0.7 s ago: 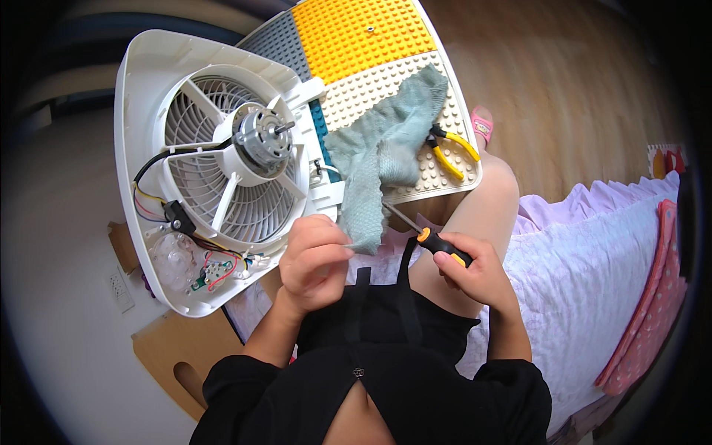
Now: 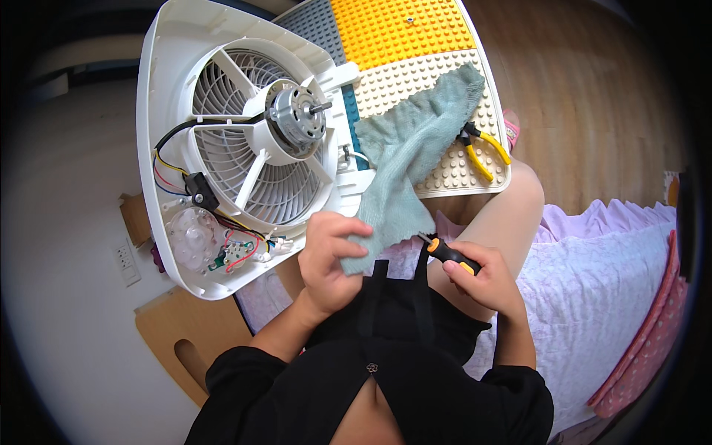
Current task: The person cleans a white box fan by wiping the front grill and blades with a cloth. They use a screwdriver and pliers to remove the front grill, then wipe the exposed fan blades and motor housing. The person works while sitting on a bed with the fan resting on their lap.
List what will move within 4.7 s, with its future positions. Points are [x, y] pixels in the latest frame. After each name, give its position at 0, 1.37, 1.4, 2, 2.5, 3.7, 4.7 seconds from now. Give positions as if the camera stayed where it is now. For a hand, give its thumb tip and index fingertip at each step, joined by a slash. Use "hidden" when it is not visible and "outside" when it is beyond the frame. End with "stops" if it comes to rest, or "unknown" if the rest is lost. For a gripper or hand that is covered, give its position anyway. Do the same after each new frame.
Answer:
gray-green cleaning cloth: [408, 150] [362, 145] stops
black and orange screwdriver: [441, 249] [338, 210] [338, 210] [340, 217] [349, 237] [341, 212] [356, 204]
left hand: [361, 250]/[360, 247] [303, 252]/[300, 223] [300, 252]/[296, 223] [308, 250]/[307, 221] [314, 248]/[313, 217] [316, 247]/[318, 218] [300, 244]/[302, 214]
right hand: [448, 269]/[443, 256] [356, 228]/[342, 196] [355, 231]/[342, 197] [348, 241]/[344, 201] [355, 260]/[353, 228] [351, 238]/[346, 203] [372, 226]/[356, 192]

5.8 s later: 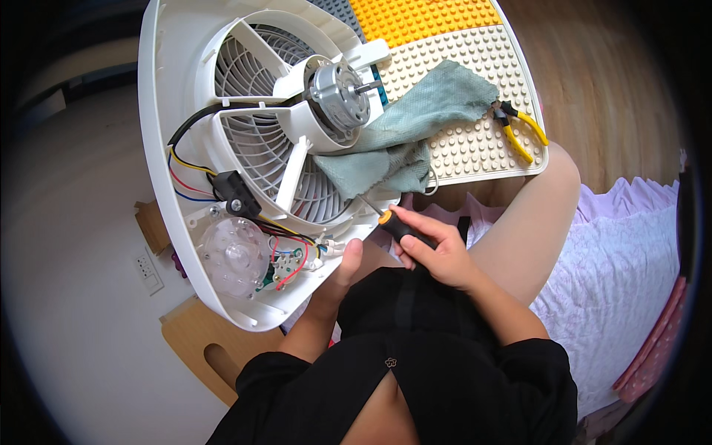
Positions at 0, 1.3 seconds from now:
black and orange screwdriver: [390, 221] [384, 193]
left hand: [367, 245]/[393, 213] [362, 244]/[390, 230]
right hand: [403, 242]/[389, 210] [396, 220]/[385, 186]

